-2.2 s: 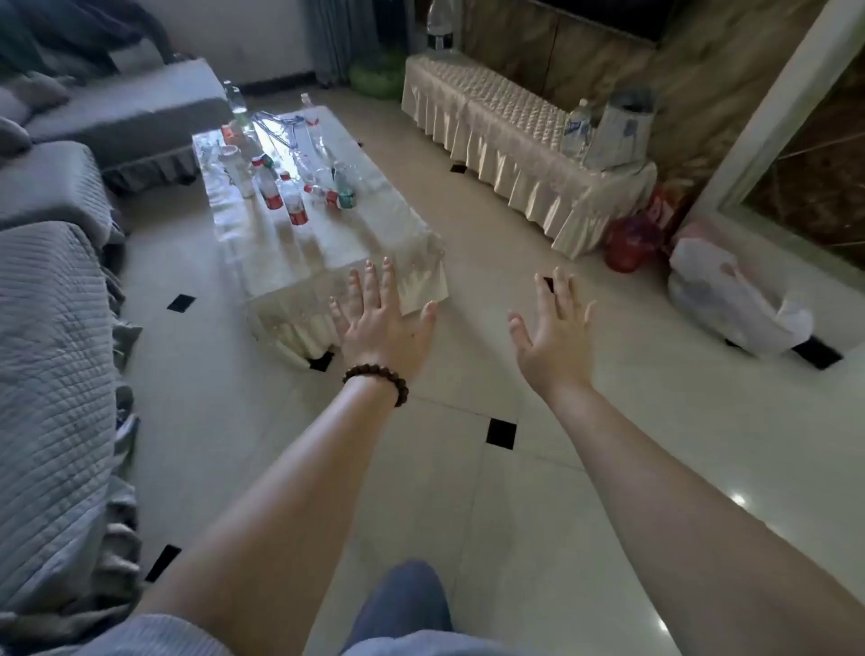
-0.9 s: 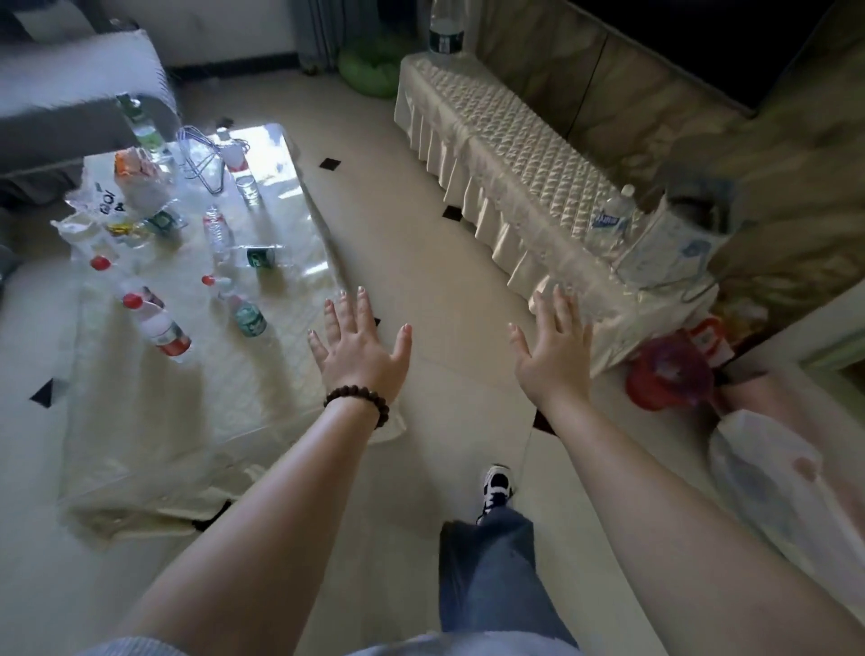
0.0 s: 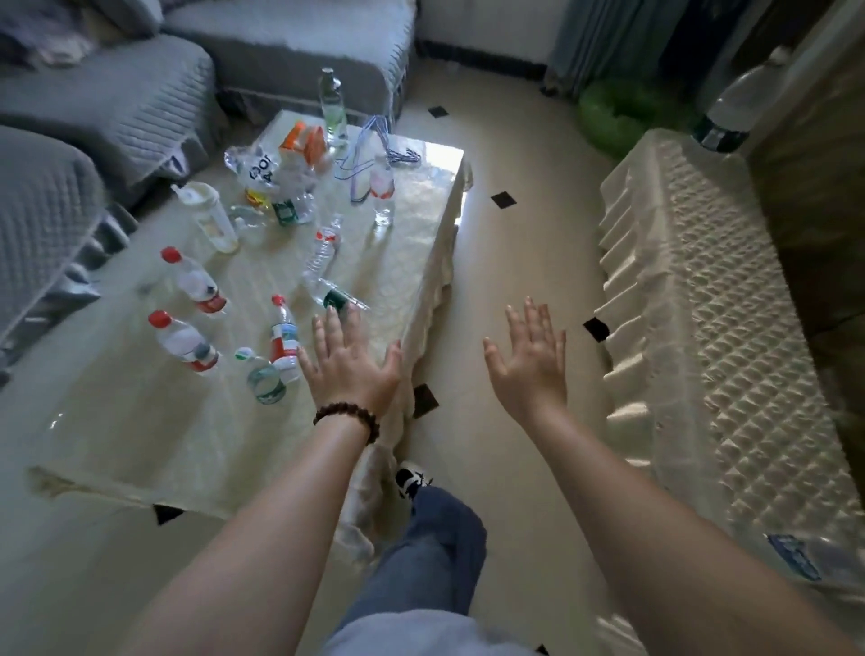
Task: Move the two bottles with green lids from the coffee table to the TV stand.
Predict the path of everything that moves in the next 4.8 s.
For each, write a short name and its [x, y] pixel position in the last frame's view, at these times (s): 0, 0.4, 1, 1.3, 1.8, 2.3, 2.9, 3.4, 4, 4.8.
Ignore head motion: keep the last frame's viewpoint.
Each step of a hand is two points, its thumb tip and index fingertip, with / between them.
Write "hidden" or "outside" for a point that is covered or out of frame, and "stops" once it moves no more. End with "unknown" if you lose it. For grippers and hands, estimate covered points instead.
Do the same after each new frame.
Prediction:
small green-lid bottle with green label: [262, 379] [262, 379] [262, 379] [262, 379] [262, 379] [259, 332] [288, 331] [259, 274] [276, 192] [507, 122]
small green-lid bottle with green label: [334, 299] [334, 299] [334, 299] [334, 299] [334, 299] [334, 299] [332, 296] [293, 199] [343, 137] [580, 133]
left hand: [391, 337]/[344, 301] [328, 249]/[278, 234] [269, 261]/[220, 274] [273, 293]/[231, 315] [267, 348]/[227, 381] [273, 308]/[248, 327] [299, 307]/[276, 320] [273, 246]/[237, 261] [289, 157]/[252, 176] [534, 105]/[503, 100]
right hand: [490, 338]/[511, 302] [399, 226]/[407, 200] [309, 208]/[297, 191] [298, 231]/[280, 219] [305, 280]/[291, 268] [315, 284]/[305, 268] [315, 297]/[325, 281] [280, 206]/[276, 179] [325, 141]/[333, 106] [565, 126]/[600, 107]

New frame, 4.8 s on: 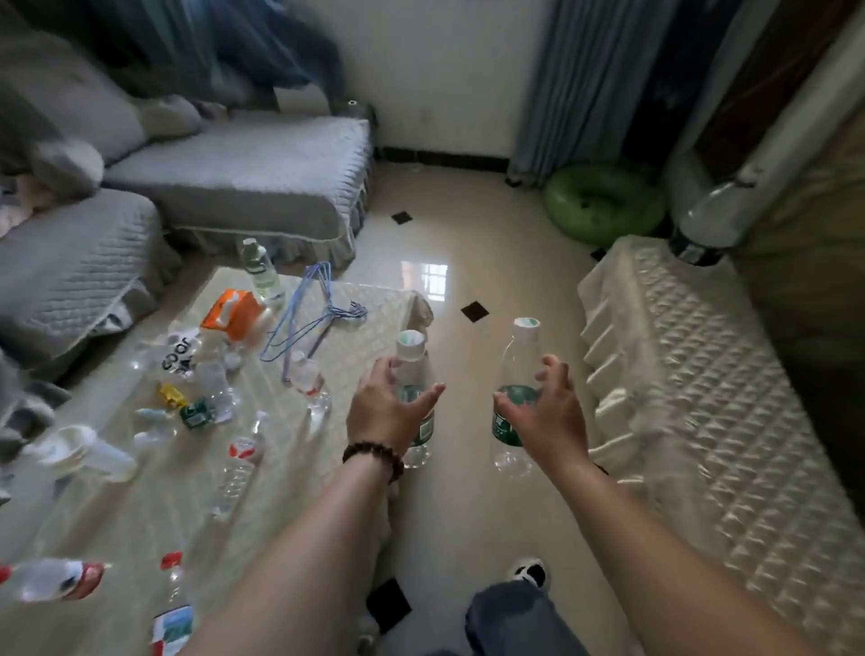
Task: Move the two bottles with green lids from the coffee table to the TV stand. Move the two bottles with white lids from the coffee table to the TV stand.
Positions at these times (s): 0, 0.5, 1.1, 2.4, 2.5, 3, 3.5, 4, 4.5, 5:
small green-lid bottle with green label: [412, 399] [590, 319] [694, 258] [738, 253] [741, 259] [736, 270] stops
small green-lid bottle with green label: [516, 399] [685, 353] [772, 309] [774, 276] [773, 278] [761, 289] stops
left hand: [444, 383]/[405, 366] [626, 312]/[586, 289] [726, 258]/[694, 238] [748, 258]/[744, 244] [749, 265]/[747, 249] [742, 276]/[740, 259] [759, 253]/[754, 235] [751, 193]/[752, 177] [690, 188]/[679, 164] [582, 247]/[553, 224]
right hand: [494, 393]/[540, 357] [664, 342]/[711, 331] [758, 296]/[812, 297] [762, 270]/[796, 275] [759, 274]/[793, 278] [747, 286]/[779, 288] [760, 268]/[805, 275] [782, 218]/[810, 218] [736, 205]/[756, 197] [645, 242]/[650, 222]

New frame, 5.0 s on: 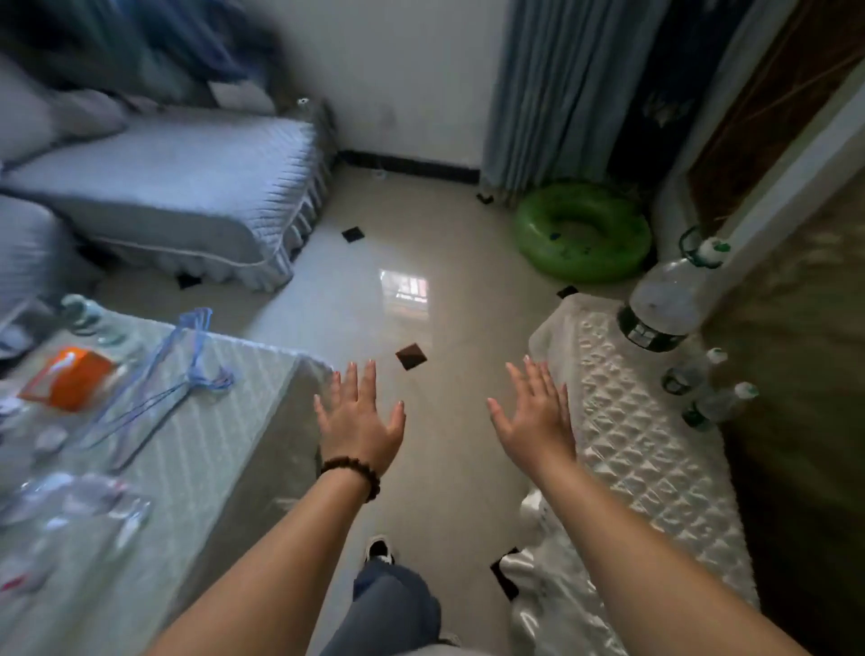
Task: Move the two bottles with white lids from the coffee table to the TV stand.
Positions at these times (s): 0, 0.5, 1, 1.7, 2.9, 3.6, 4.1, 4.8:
white-lid clear bottle with red-white label: hidden outside outside outside outside outside outside [420, 420]
white-lid clear bottle with red-white label: [81, 500] [81, 500] [81, 500] [81, 500] [63, 486] outside [119, 458] [524, 466]
left hand: [398, 395]/[366, 354] [63, 560]/outside outside outside [4, 557]/outside outside [21, 488]/outside [446, 442]/[419, 408]
right hand: [492, 394]/[512, 356] [193, 478]/[195, 425] outside [36, 521]/[74, 458] [45, 501]/[68, 463] outside [71, 468]/[153, 417] [500, 455]/[553, 448]

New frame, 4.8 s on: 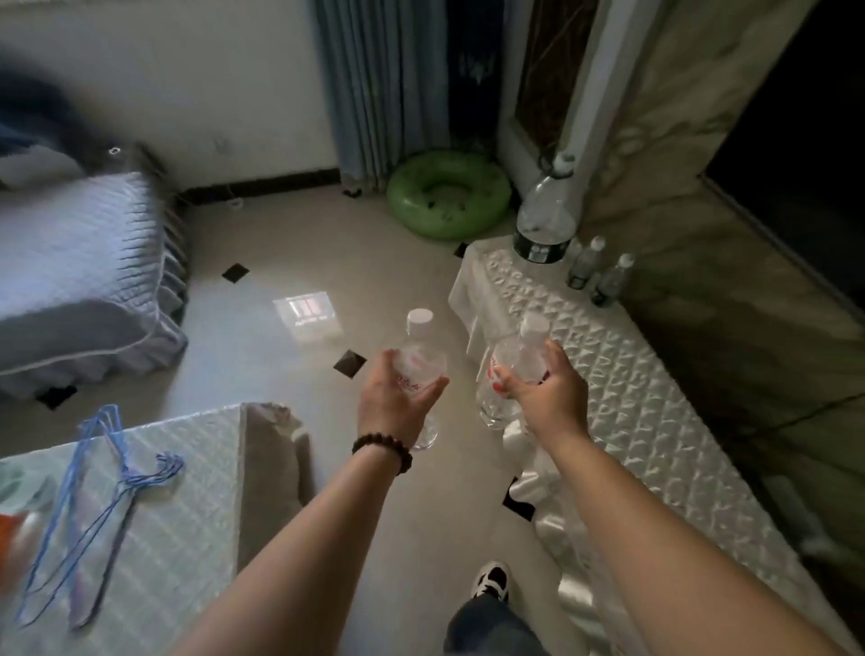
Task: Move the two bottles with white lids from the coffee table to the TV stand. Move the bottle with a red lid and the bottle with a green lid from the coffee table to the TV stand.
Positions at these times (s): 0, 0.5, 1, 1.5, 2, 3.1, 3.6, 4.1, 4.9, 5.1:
white-lid clear bottle with red-white label: [419, 369] [554, 293] [583, 247] [594, 267] [588, 286] [587, 287] [587, 287] [587, 287] hidden hidden
white-lid clear bottle with red-white label: [515, 368] [637, 327] [656, 284] [653, 298] [627, 305] [626, 304] [626, 304] [626, 304] hidden hidden
left hand: [448, 379]/[411, 364] [579, 305]/[545, 283] [597, 258]/[573, 241] [603, 277]/[591, 256] [596, 295]/[584, 273] [590, 232]/[573, 205] [510, 235]/[480, 215] [354, 306]/[310, 296] outside outside
right hand: [494, 367]/[529, 345] [627, 311]/[663, 302] [647, 268]/[681, 273] [636, 287]/[663, 295] [611, 298]/[640, 300] [636, 252]/[662, 243] [551, 239]/[564, 224] [398, 290]/[400, 262] outside outside

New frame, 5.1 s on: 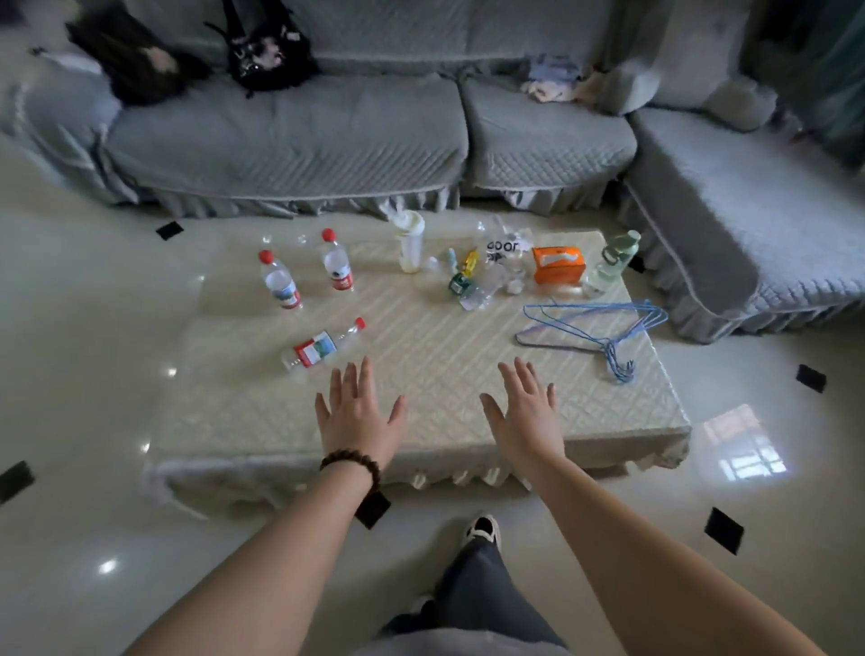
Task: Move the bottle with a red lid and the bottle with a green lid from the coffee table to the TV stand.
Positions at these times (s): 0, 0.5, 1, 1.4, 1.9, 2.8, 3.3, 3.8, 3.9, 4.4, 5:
red-lid bottle with red and blue label: [322, 348] [322, 348] [322, 348] [322, 348] [338, 340] [379, 297] [383, 236] [400, 211] [410, 216] [496, 306] [699, 601]
small green-lid bottle with green label: [459, 284] [459, 284] [459, 284] [459, 284] [459, 284] [448, 280] [458, 239] [499, 235] [504, 247] [567, 384] outside
left hand: [400, 391]/[361, 354] [348, 335]/[311, 310] [331, 322]/[305, 302] [340, 331]/[320, 307] [342, 340]/[330, 321] [388, 304]/[367, 291] [393, 242]/[369, 229] [410, 223]/[387, 206] [419, 231]/[398, 211] [499, 328]/[494, 290] [702, 640]/[719, 566]
right hand: [485, 389]/[503, 355] [417, 314]/[432, 292] [397, 290]/[408, 275] [396, 294]/[408, 283] [408, 292]/[419, 281] [446, 291]/[458, 266] [448, 250]/[474, 229] [478, 239]/[522, 224] [481, 250]/[530, 237] [540, 371]/[602, 386] outside

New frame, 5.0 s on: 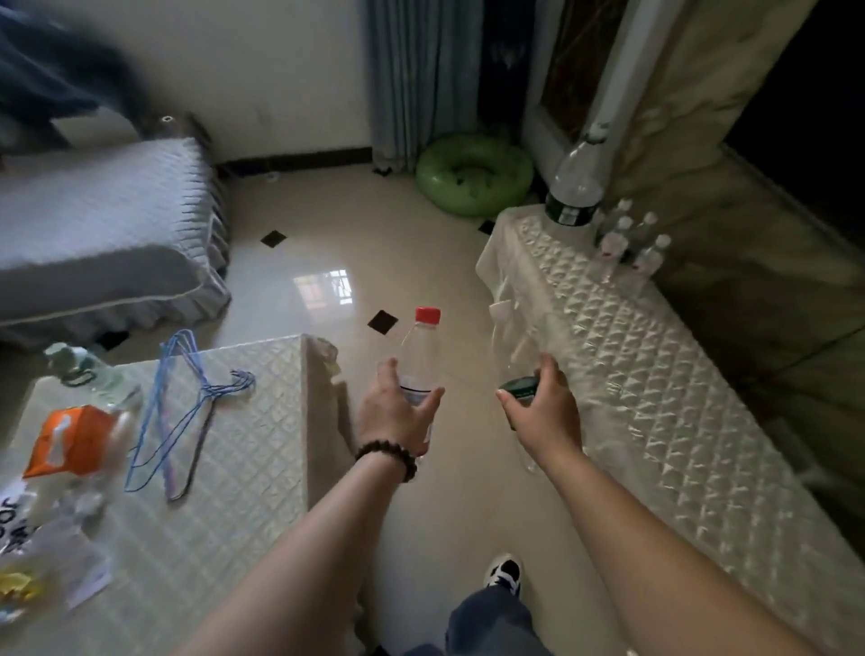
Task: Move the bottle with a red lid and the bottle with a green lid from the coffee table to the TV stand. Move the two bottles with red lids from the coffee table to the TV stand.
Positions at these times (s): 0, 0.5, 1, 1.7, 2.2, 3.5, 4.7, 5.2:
red-lid bottle with red and blue label: [418, 379] [572, 295] [623, 245] [627, 239] [641, 272] stops
small green-lid bottle with green label: [518, 376] [668, 316] [700, 289] [675, 279] [692, 295] [682, 285] stops
left hand: [440, 383]/[395, 359] [591, 308]/[551, 282] [633, 257]/[609, 237] [633, 253]/[624, 229] [648, 281]/[643, 261] [638, 259]/[629, 239] [582, 241]/[555, 218] [490, 335]/[446, 317]
right hand: [499, 388]/[541, 351] [649, 323]/[694, 303] [683, 290]/[727, 285] [660, 272]/[694, 283] [676, 293]/[706, 299] [680, 264]/[710, 262] [638, 238]/[647, 219] [542, 314]/[534, 285]

